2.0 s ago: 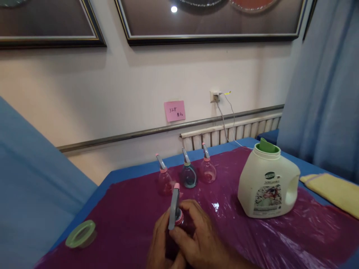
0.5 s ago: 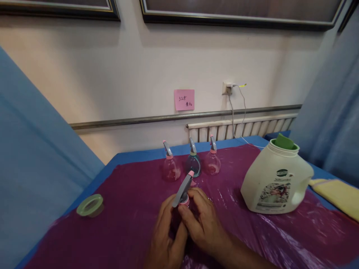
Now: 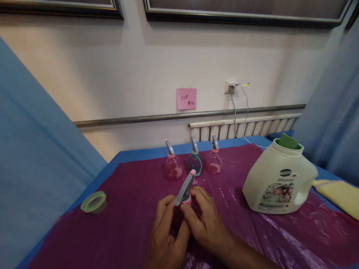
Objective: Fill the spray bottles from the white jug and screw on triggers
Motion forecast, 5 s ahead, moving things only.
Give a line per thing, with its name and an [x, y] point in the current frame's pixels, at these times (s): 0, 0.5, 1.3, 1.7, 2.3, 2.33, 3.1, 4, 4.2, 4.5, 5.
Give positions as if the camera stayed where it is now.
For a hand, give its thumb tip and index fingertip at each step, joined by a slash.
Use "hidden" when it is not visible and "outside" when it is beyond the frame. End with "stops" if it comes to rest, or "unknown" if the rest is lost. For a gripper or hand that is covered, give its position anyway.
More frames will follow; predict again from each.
pink spray bottle with gray trigger: [186, 203] [185, 203] [185, 203] [186, 204] [186, 203] [186, 203] [186, 203] [187, 204] [187, 204] [190, 203] [195, 201]
left hand: [186, 212]/[185, 198] [179, 213]/[182, 195] [178, 213]/[182, 196] [178, 212]/[181, 199] [178, 212]/[183, 202] [178, 212]/[182, 202] [177, 211]/[183, 203] [178, 211]/[183, 204] [179, 211]/[183, 205] [182, 213]/[186, 204] [192, 219]/[188, 198]
right hand: [184, 206]/[181, 202] [183, 207]/[181, 202] [184, 207]/[182, 202] [184, 207]/[181, 202] [184, 206]/[181, 202] [183, 207]/[181, 203] [183, 207]/[181, 203] [184, 208]/[182, 203] [184, 207]/[183, 203] [187, 206]/[185, 203] [192, 204]/[191, 199]

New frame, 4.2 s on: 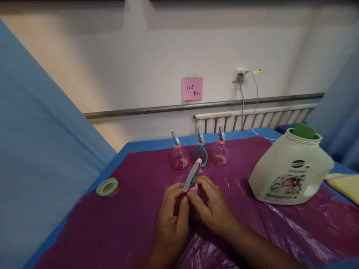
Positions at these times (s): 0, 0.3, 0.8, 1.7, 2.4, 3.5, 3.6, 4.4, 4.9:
pink spray bottle with gray trigger: [192, 191] [195, 190] [200, 188] [201, 185] [205, 184] [201, 187] [201, 187] [197, 186] [195, 186]
left hand: [185, 196]/[189, 191] [188, 199]/[192, 191] [197, 205]/[193, 186] [205, 210]/[197, 183] [201, 210]/[194, 182] [203, 210]/[193, 186] [203, 210]/[193, 185] [203, 209]/[191, 182] [198, 205]/[189, 182]
right hand: [190, 193]/[188, 190] [193, 193]/[191, 190] [197, 191]/[197, 187] [199, 189]/[198, 182] [202, 189]/[201, 177] [194, 198]/[196, 184] [193, 199]/[196, 185] [193, 198]/[194, 174] [192, 198]/[192, 186]

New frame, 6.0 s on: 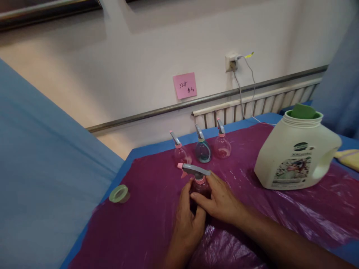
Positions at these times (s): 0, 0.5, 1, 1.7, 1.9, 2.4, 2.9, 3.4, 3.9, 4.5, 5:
left hand: [201, 200]/[192, 180] [201, 200]/[192, 179] [202, 200]/[192, 179] [199, 197]/[194, 182] [196, 196]/[194, 184] [192, 195]/[193, 185] stops

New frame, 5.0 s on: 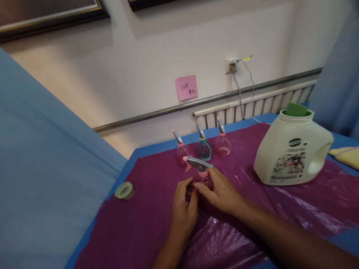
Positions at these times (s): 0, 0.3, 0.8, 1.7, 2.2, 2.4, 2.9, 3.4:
left hand: [194, 190]/[194, 180] [196, 192]/[196, 181] [200, 191]/[197, 180] stops

